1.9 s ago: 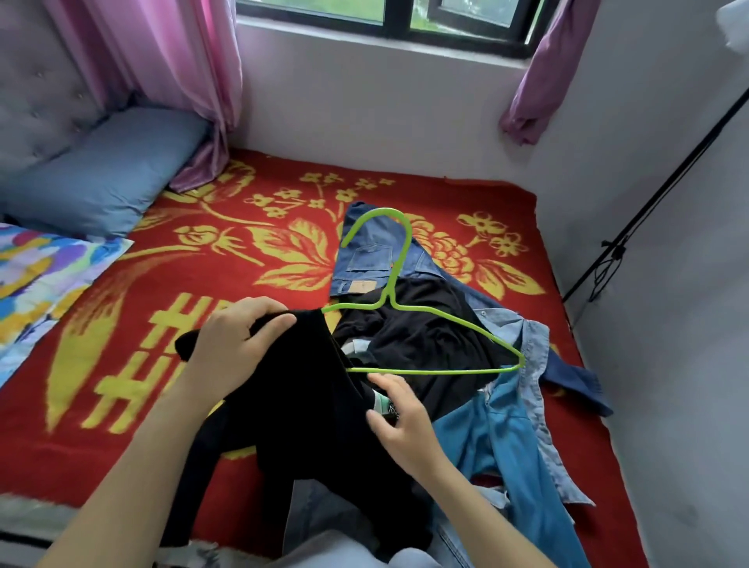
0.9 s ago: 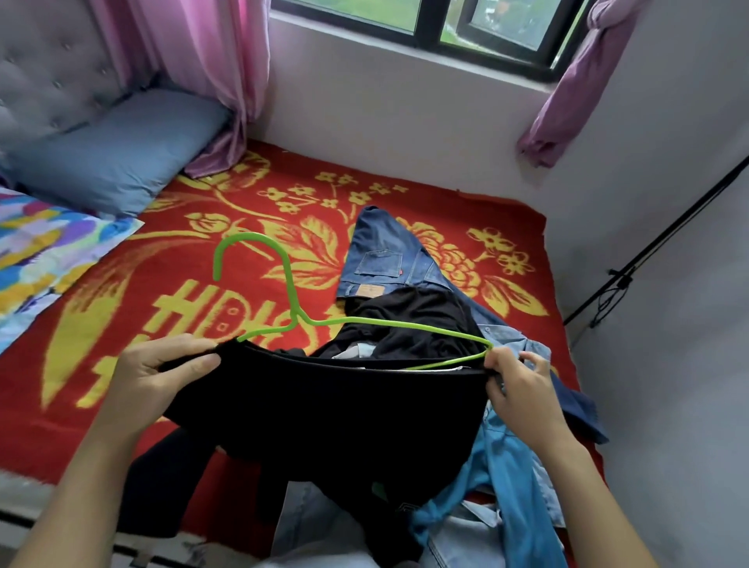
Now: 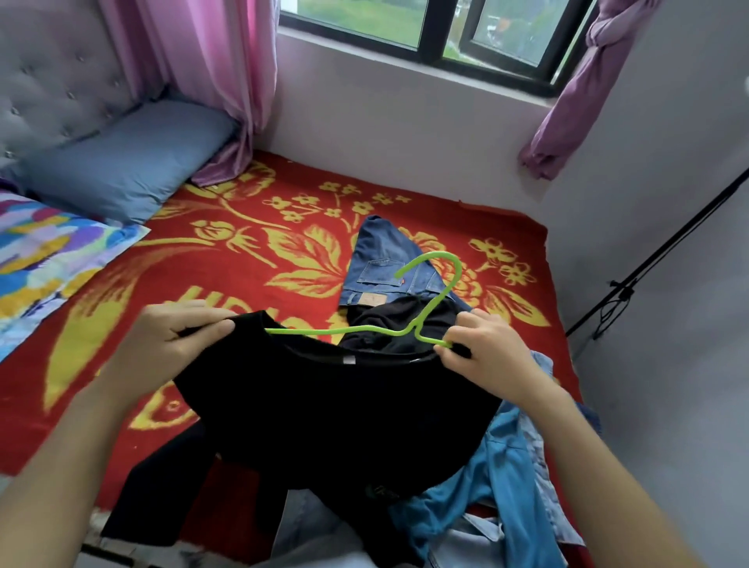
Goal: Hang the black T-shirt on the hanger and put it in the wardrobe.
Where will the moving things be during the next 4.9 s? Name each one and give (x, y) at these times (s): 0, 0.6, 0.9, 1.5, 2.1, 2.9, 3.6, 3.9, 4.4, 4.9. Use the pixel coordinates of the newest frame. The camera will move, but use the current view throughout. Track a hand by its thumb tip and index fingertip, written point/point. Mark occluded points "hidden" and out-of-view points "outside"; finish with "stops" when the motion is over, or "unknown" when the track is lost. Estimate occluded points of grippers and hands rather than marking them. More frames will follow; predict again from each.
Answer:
black T-shirt with print: (339, 427) (309, 385) (235, 433) outside hidden hidden hidden hidden hidden hidden
lime green hanger: (417, 333) (366, 186) (222, 213) hidden hidden hidden hidden hidden hidden hidden
left hand: (240, 327)/(246, 322) (69, 246)/(85, 223) outside unknown
right hand: (433, 350)/(451, 358) (398, 206)/(391, 199) (296, 222)/(292, 218) outside unknown

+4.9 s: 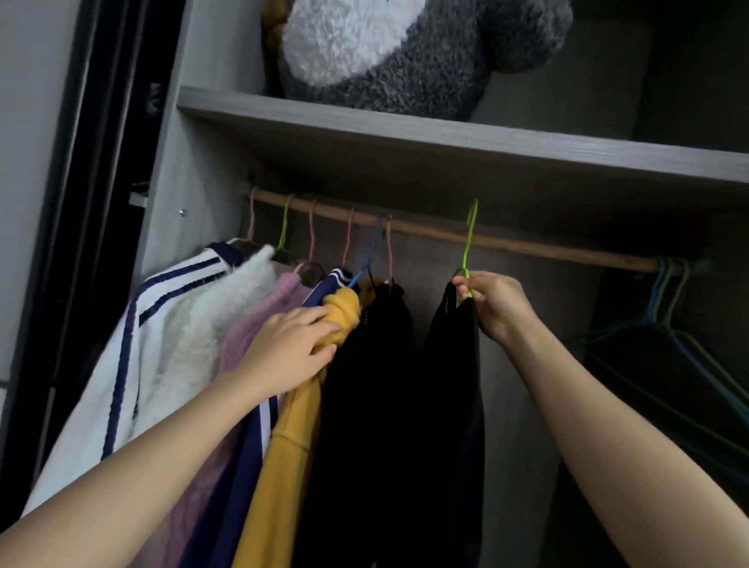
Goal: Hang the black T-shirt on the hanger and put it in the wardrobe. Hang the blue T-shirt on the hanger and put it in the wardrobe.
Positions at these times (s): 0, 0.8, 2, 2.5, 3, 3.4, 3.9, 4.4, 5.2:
black T-shirt with print: (447, 445) (396, 416) (411, 448) (411, 448) (411, 448) (411, 448) hidden hidden hidden
lime green hanger: (465, 272) (407, 280) (416, 288) (416, 288) (416, 288) (416, 288) hidden hidden hidden
blue hanger: (651, 326) (651, 326) (648, 324) (623, 279) (534, 326) (523, 426) outside hidden hidden
left hand: (339, 339)/(348, 316) (350, 334)/(349, 330) (573, 409)/(559, 404) (525, 415)/(514, 414) (504, 460)/(482, 387) (509, 514)/(475, 428) unknown
right hand: (458, 286)/(454, 276) (400, 292)/(408, 283) outside (723, 393)/(732, 375) (697, 425)/(704, 431) outside unknown

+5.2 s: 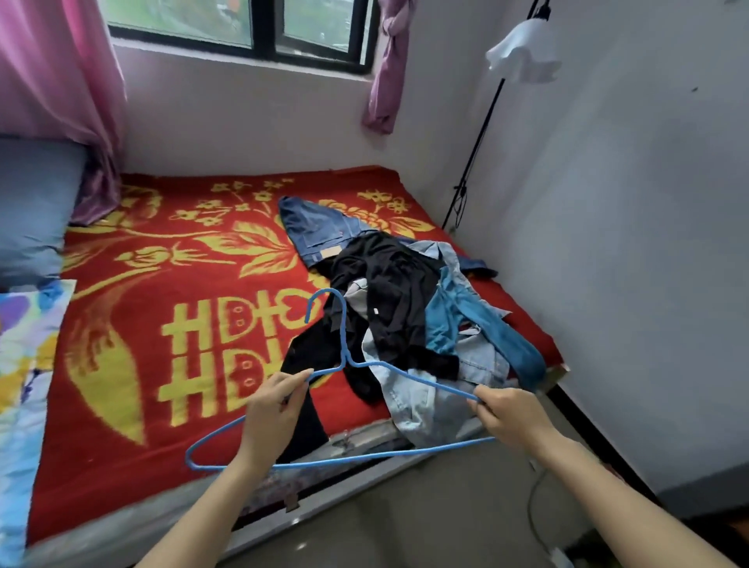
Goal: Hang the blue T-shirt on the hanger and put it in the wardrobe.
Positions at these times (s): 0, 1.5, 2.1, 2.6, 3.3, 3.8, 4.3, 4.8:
blue hanger: (348, 365) (467, 284) (493, 253) (460, 243) (437, 269) (459, 272) (485, 232) (520, 102)
blue and black T-shirt: (415, 299) (415, 299) (415, 299) (415, 299) (411, 291) (426, 282) (467, 249) (504, 177)
left hand: (299, 387)/(306, 367) (450, 285)/(452, 282) (420, 273)/(418, 270) (400, 259)/(399, 256) (402, 274)/(404, 272) (421, 273)/(423, 274) (422, 259)/(419, 260) (454, 180)/(445, 163)
right hand: (467, 397)/(483, 406) (473, 285)/(490, 286) (483, 255)/(489, 256) (458, 247)/(461, 247) (436, 276)/(436, 278) (468, 283)/(465, 283) (481, 241)/(486, 245) (507, 128)/(514, 113)

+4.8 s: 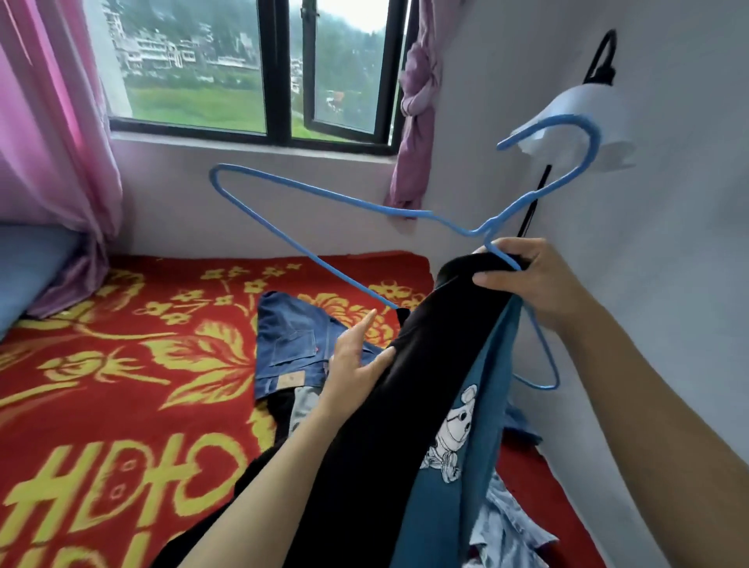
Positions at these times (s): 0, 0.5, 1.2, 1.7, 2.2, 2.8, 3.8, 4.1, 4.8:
blue hanger: (482, 234) (458, 329) (455, 446) (474, 431) (458, 434) (490, 417) (507, 445) (504, 463) (525, 488)
blue and black T-shirt: (410, 439) (371, 471) (394, 562) (387, 554) (382, 554) (401, 544) (380, 566) outside outside
left hand: (390, 347)/(379, 312) (318, 431)/(322, 415) outside/(360, 527) (314, 541)/(314, 542) (362, 524)/(357, 495) (394, 554)/(400, 530) (349, 539)/(348, 525) (346, 545)/(345, 532) (342, 549)/(345, 529)
right hand: (463, 283)/(463, 262) (456, 358)/(452, 350) (450, 476)/(446, 471) (469, 457)/(465, 449) (457, 471)/(447, 461) (483, 453)/(470, 441) (503, 446)/(496, 415) (497, 452)/(501, 474) (522, 468)/(533, 492)

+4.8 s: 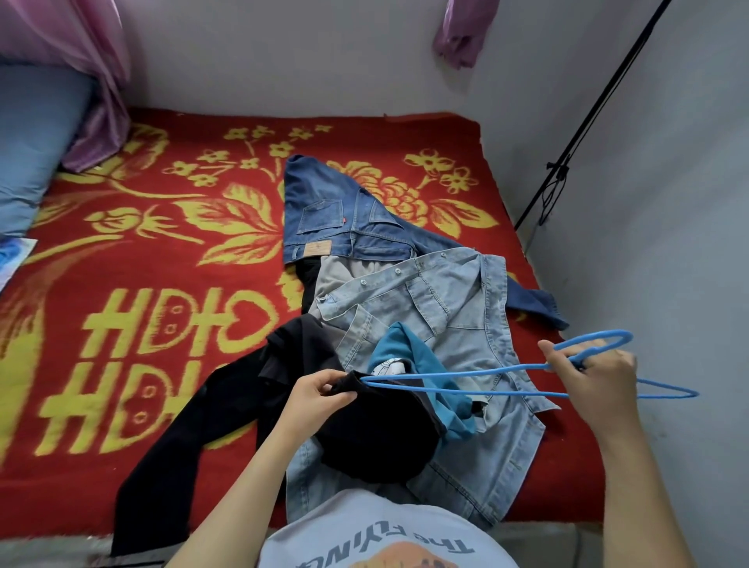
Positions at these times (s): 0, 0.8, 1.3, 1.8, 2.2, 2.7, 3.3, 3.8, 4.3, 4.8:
blue hanger: (544, 369) (535, 354) (450, 379) (401, 302) (353, 275) (355, 271) (326, 310) (359, 275) (372, 97) (307, 69)
blue and black T-shirt: (389, 422) (397, 423) (393, 433) (373, 399) (374, 388) (365, 387) (389, 394) (365, 389) (329, 322) (307, 321)
left hand: (354, 395)/(357, 381) (389, 391)/(387, 382) (453, 372)/(437, 373) (386, 310)/(382, 296) (347, 290)/(346, 279) (349, 287)/(354, 278) (321, 310)/(314, 312) (346, 273)/(341, 268) (240, 160)/(245, 152) (157, 137)/(145, 113)
right hand: (545, 351)/(552, 373) (537, 309)/(533, 346) (449, 338)/(447, 373) (422, 382)/(418, 384) (447, 396)/(446, 365) (403, 379)/(401, 366) (569, 352)/(553, 352) (433, 290)/(441, 297) (443, 129)/(447, 129) (488, 188)/(487, 199)

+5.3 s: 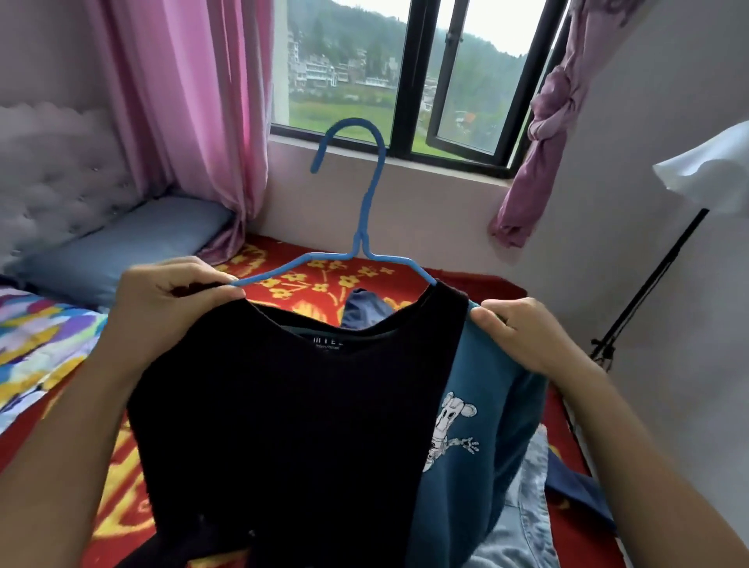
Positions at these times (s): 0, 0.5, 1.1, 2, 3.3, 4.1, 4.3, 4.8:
blue hanger: (360, 253) (218, 361) hidden hidden hidden hidden hidden hidden
blue and black T-shirt: (339, 445) (293, 547) hidden hidden hidden hidden hidden hidden
left hand: (247, 293)/(255, 278) (37, 533)/(45, 483) unknown
right hand: (469, 306)/(499, 332) (249, 351)/(284, 369) unknown

